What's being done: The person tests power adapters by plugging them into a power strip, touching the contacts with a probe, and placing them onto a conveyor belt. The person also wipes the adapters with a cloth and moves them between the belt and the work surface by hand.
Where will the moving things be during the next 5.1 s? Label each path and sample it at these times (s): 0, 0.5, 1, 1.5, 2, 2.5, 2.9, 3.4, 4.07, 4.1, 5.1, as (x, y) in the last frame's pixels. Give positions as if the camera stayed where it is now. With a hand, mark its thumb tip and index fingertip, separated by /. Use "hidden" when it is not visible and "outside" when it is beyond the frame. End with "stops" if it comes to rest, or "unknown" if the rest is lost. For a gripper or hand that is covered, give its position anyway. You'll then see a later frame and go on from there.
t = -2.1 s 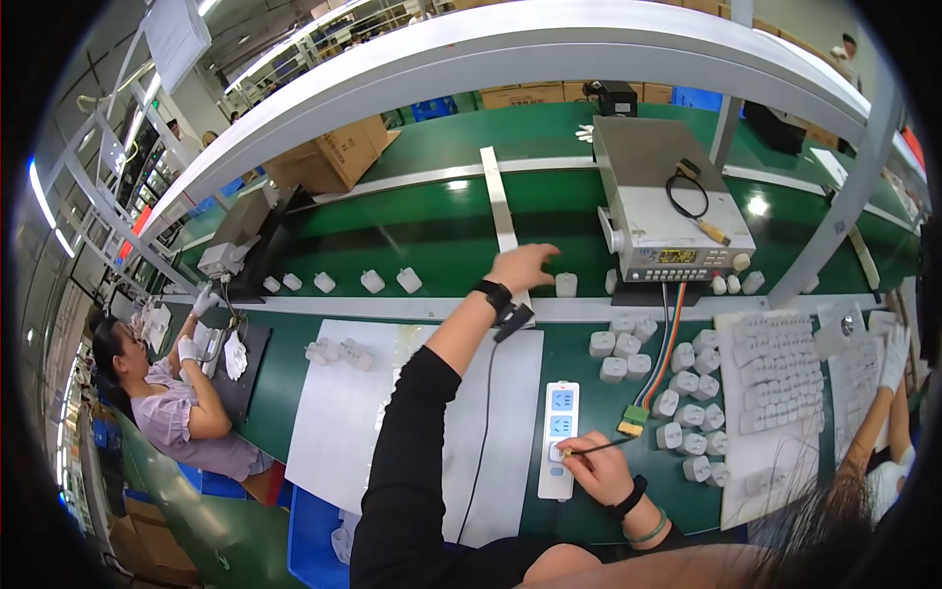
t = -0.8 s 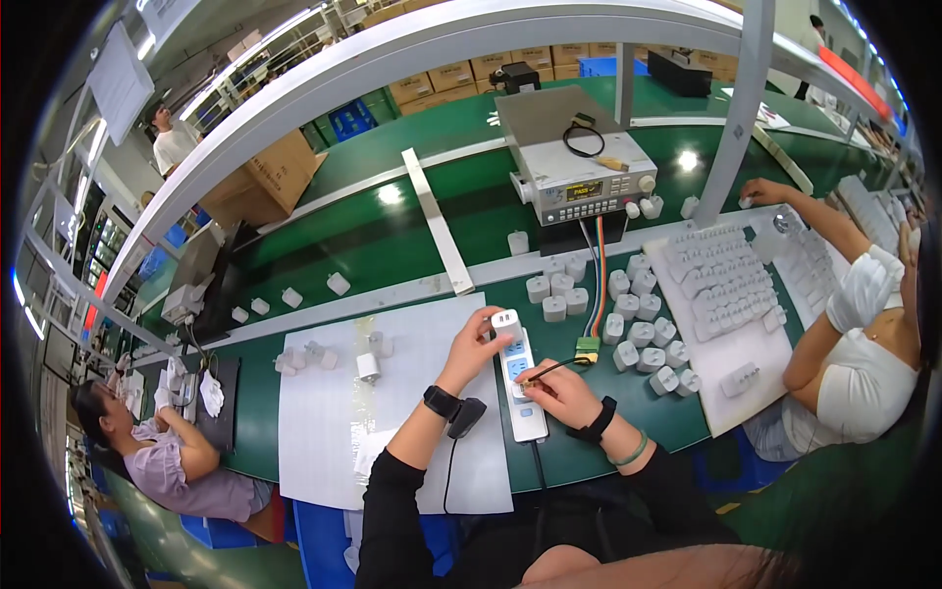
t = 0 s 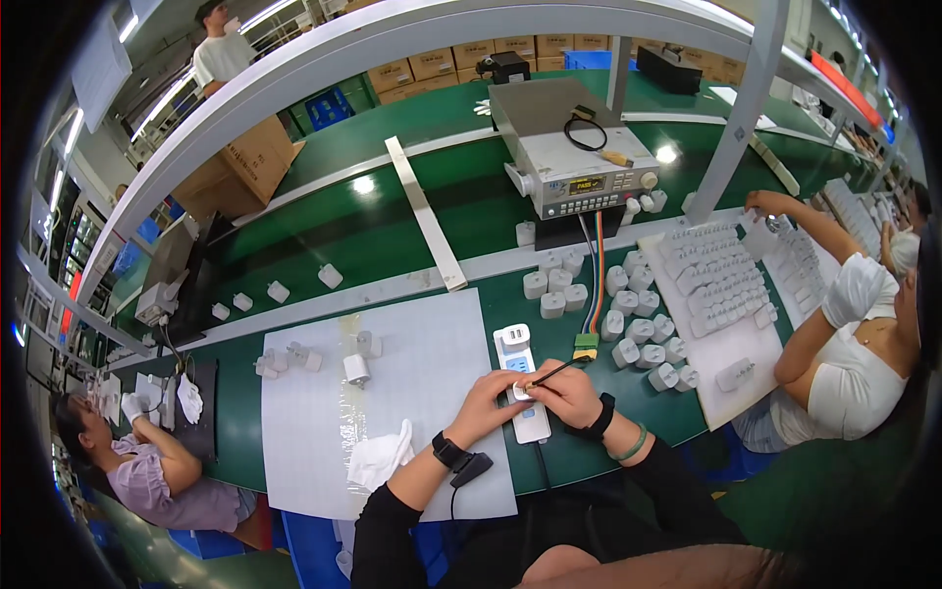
black test probe cable with yellow plug: (549, 374) (545, 311) (536, 325) (533, 337) (533, 317) (536, 317) (537, 319) (553, 344) (552, 383) (552, 382) (544, 377)
white USB power adapter: (523, 390) (528, 389) (494, 232) (515, 232) (515, 232) (515, 232) (515, 232) (515, 232) hidden hidden hidden
white USB power adapter: (515, 337) (515, 337) (515, 337) (515, 337) (515, 337) (515, 337) (515, 337) (515, 335) (480, 230) (486, 234) (522, 229)
white USB power adapter: (330, 275) (330, 275) (330, 275) (400, 313) (486, 356) (522, 390) stops
white USB power adapter: (368, 343) (368, 343) (368, 343) (368, 343) (368, 343) (368, 343) (368, 343) (368, 343) (368, 343) (368, 343) (502, 325)
left hand: (528, 405)/(528, 380) (529, 406)/(533, 378) (494, 240)/(492, 216) (346, 263)/(345, 263) (488, 370)/(474, 338) (527, 406)/(520, 377) (504, 362)/(494, 328) (518, 355)/(515, 327) (481, 239)/(473, 216) (485, 241)/(477, 218) (502, 341)/(493, 318)
right hand: (532, 392)/(524, 382) (525, 330)/(519, 325) (517, 338)/(512, 332) (516, 344)/(509, 338) (514, 334)/(510, 330) (515, 333)/(510, 328) (515, 336)/(511, 331) (537, 361)/(527, 356) (524, 401)/(520, 390) stops

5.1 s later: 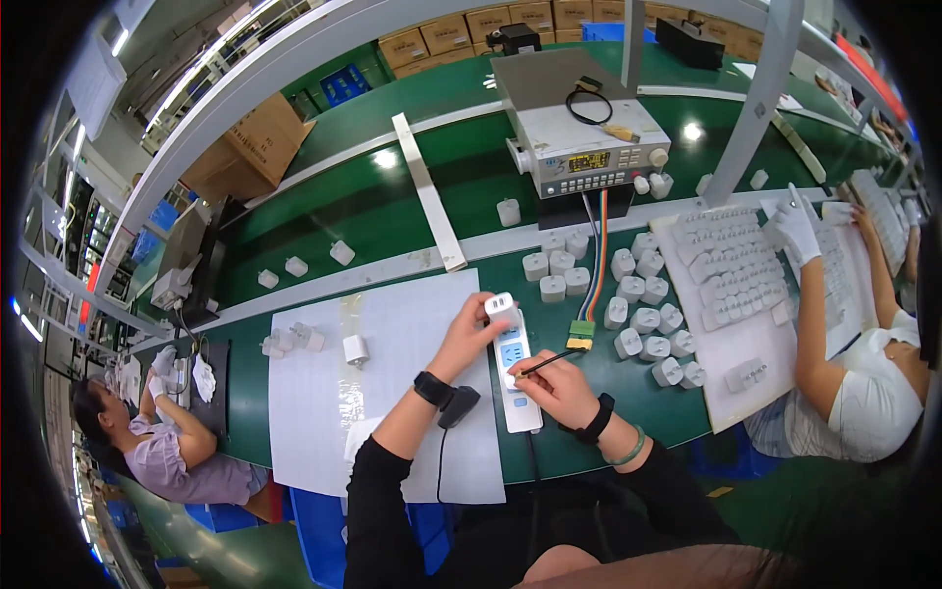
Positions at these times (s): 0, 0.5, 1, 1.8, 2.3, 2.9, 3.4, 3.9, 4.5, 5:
black test probe cable with yellow plug: (542, 364) (548, 363) (560, 317) (545, 308) (536, 308) (530, 296) (534, 303) (532, 306) (557, 360) (555, 361)
white USB power adapter: (514, 380) (514, 380) (520, 378) (505, 202) (525, 208) (525, 208) (525, 208) (525, 208) (525, 208) hidden
white USB power adapter: (500, 308) (509, 320) (509, 320) (509, 320) (509, 320) (509, 320) (509, 320) (509, 320) (511, 318) (495, 205)
white USB power adapter: (341, 252) (341, 252) (341, 252) (341, 252) (387, 287) (450, 334) (518, 370) (520, 378) stops
left hand: (502, 324)/(495, 299) (503, 361)/(495, 328) (528, 393)/(531, 363) (505, 213)/(506, 193) (378, 226)/(373, 224) (454, 346)/(450, 312) (516, 386)/(517, 353) (490, 341)/(483, 306) (519, 336)/(518, 302) (495, 219)/(487, 194)
right hand: (521, 384)/(516, 372) (523, 385)/(519, 370) (541, 333)/(535, 324) (518, 324)/(514, 322) (498, 326)/(498, 321) (510, 316)/(508, 308) (510, 320)/(508, 311) (510, 322)/(506, 314) (536, 379)/(529, 369) (528, 383)/(521, 372)

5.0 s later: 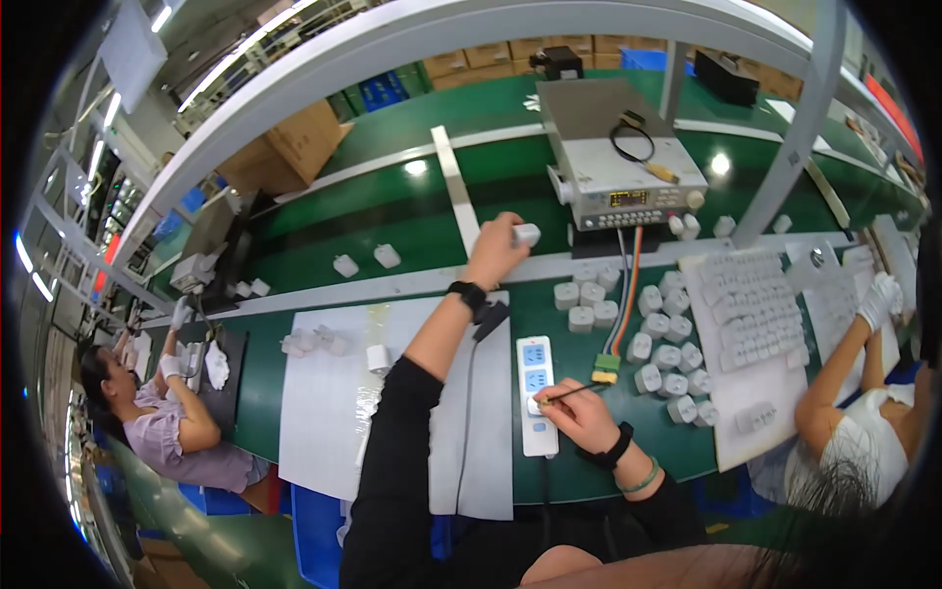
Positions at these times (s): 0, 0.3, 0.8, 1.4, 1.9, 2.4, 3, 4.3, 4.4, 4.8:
black test probe cable with yellow plug: (570, 392) (570, 397) (564, 399) (560, 389) (564, 392) (562, 332) (556, 344) (558, 339) (563, 339) (567, 360)
white USB power adapter: (525, 234) (552, 241) (552, 241) (552, 241) (552, 241) (552, 241) hidden hidden hidden hidden
white USB power adapter: (536, 405) (536, 405) (536, 405) (536, 405) (534, 402) (520, 398) (555, 243) stops
white USB power adapter: (386, 255) (386, 255) (418, 247) (531, 348) stops
left hand: (520, 245)/(514, 219) (514, 238)/(515, 222) (408, 257)/(408, 249) (525, 355)/(526, 329) (532, 415)/(539, 388) (525, 407)/(527, 373) (503, 245)/(503, 220) (506, 399)/(510, 371) (512, 378)/(515, 347) (529, 365)/(531, 335)
right hand: (541, 411)/(535, 400) (542, 416)/(537, 404) (536, 415)/(532, 403) (535, 409)/(531, 398) (544, 407)/(539, 391) (543, 346)/(537, 338) (539, 354)/(531, 345) (532, 352)/(529, 345) (535, 351)/(532, 345) (555, 376)/(545, 369)

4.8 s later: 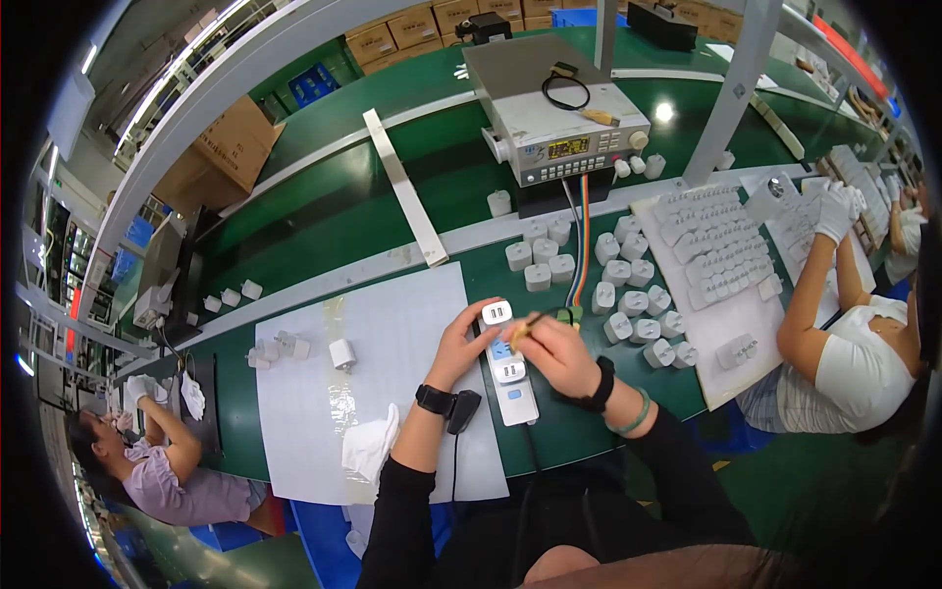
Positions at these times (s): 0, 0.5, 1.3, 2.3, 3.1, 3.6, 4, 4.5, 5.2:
black test probe cable with yellow plug: (533, 321) (542, 354) (536, 354) (534, 354) (537, 291) (532, 290) (534, 296) (533, 287) (518, 291)
white USB power adapter: (496, 314) (444, 222) (474, 198) (474, 198) (474, 198) (474, 198) (474, 198) hidden hidden
white USB power adapter: (509, 370) (509, 370) (509, 370) (509, 370) (510, 371) (431, 249) (439, 205) (466, 197) (466, 197)
white USB power adapter: (341, 353) (341, 353) hidden (496, 316) stops
white USB power adapter: (300, 348) (300, 348) (300, 348) (300, 348) (300, 348) (300, 348) (300, 348) (312, 345) (514, 368)
left hand: (497, 332)/(494, 302) (464, 230)/(455, 198) (354, 349)/(339, 341) (492, 335)/(504, 300) (518, 386)/(519, 358) (469, 259)/(463, 221) (444, 220)/(447, 196) (310, 345)/(309, 339) (515, 383)/(510, 359)
right hand: (523, 339)/(512, 333) (523, 372)/(517, 364) (520, 372)/(512, 366) (517, 374)/(508, 364) (523, 311)/(516, 305) (512, 311)/(506, 305) (512, 314)/(504, 308) (509, 309)/(503, 303) (499, 313)/(495, 305)

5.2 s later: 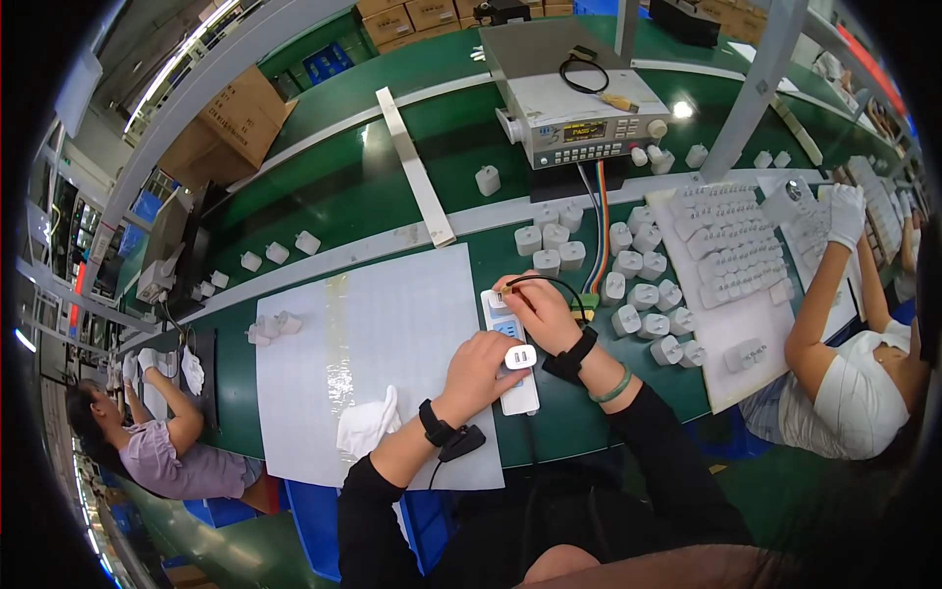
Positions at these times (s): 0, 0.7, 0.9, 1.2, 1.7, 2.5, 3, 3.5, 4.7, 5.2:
black test probe cable with yellow plug: (528, 278) (563, 336) (556, 334) (556, 346) (558, 351) (531, 335) (534, 327) (535, 336) (546, 292) (536, 279)
white USB power adapter: (496, 302) (506, 302) (510, 297) (493, 190) (502, 185) (502, 185) (502, 185) hidden hidden hidden
white USB power adapter: (520, 358) (516, 361) (516, 361) (516, 361) (516, 361) (516, 361) (516, 361) (516, 361) (514, 360) (492, 355)
white USB power adapter: (306, 241) (306, 241) (306, 241) (306, 241) (306, 241) (408, 269) (445, 310) (461, 289) (499, 303) (499, 303)
left hand: (520, 373)/(516, 347) (508, 318)/(507, 287) (512, 316)/(512, 282) (491, 214)/(478, 173) (450, 181)/(454, 162) (417, 286)/(407, 248) (457, 322)/(448, 284) (466, 302)/(457, 271) (525, 378)/(527, 346) (507, 372)/(510, 338)
right hand: (508, 300)/(504, 292) (542, 350)/(532, 343) (537, 359)/(529, 351) (535, 362)/(527, 353) (532, 366)/(521, 356) (507, 362)/(500, 350) (502, 362)/(499, 347) (510, 363)/(506, 350) (529, 309)/(518, 300) (507, 302)/(505, 291)

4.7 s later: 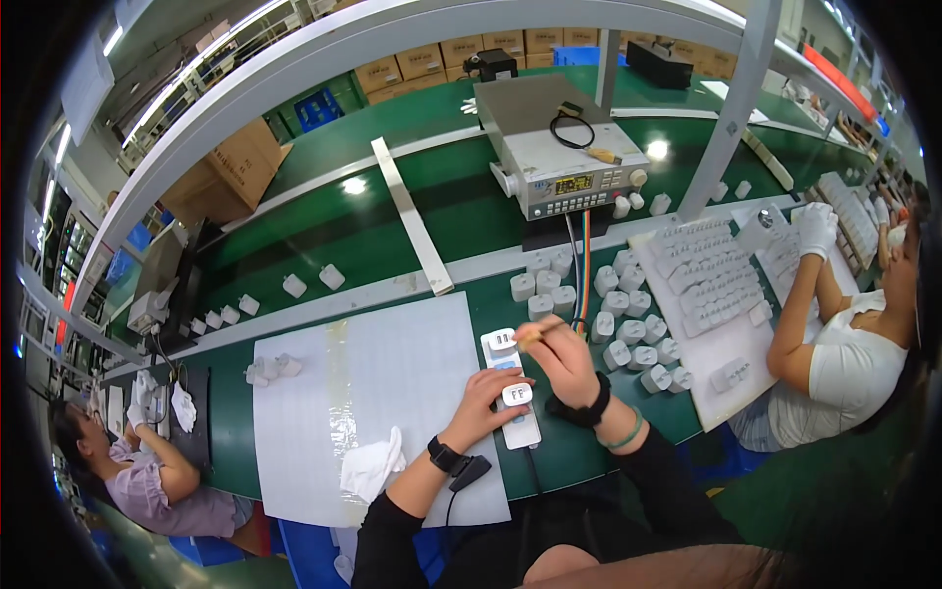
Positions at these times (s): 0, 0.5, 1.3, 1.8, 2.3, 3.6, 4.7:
black test probe cable with yellow plug: (546, 330) (533, 320) (522, 332) (530, 319) (524, 321) (554, 385) (542, 369)
white USB power adapter: (517, 395) (498, 389) (518, 227) (518, 227) (518, 227) hidden hidden
white USB power adapter: (502, 342) (502, 342) (502, 342) (502, 342) (502, 342) (479, 220) (514, 232)
white USB power adapter: (331, 277) (331, 277) (331, 277) (420, 298) (523, 398) stops
white wiping cloth: (371, 467) (371, 467) (371, 467) (371, 467) (371, 467) (371, 467) (448, 377)
left hand: (525, 413)/(526, 383) (509, 408)/(511, 375) (403, 242)/(401, 238) (423, 316)/(416, 289) (517, 416)/(510, 384) (480, 225)/(476, 202) (418, 362)/(450, 348)
right hand: (531, 346)/(520, 338) (506, 341)/(504, 331) (506, 347)/(500, 340) (510, 337)/(504, 332) (504, 340)/(501, 332) (535, 401)/(525, 392) (518, 397)/(511, 384)

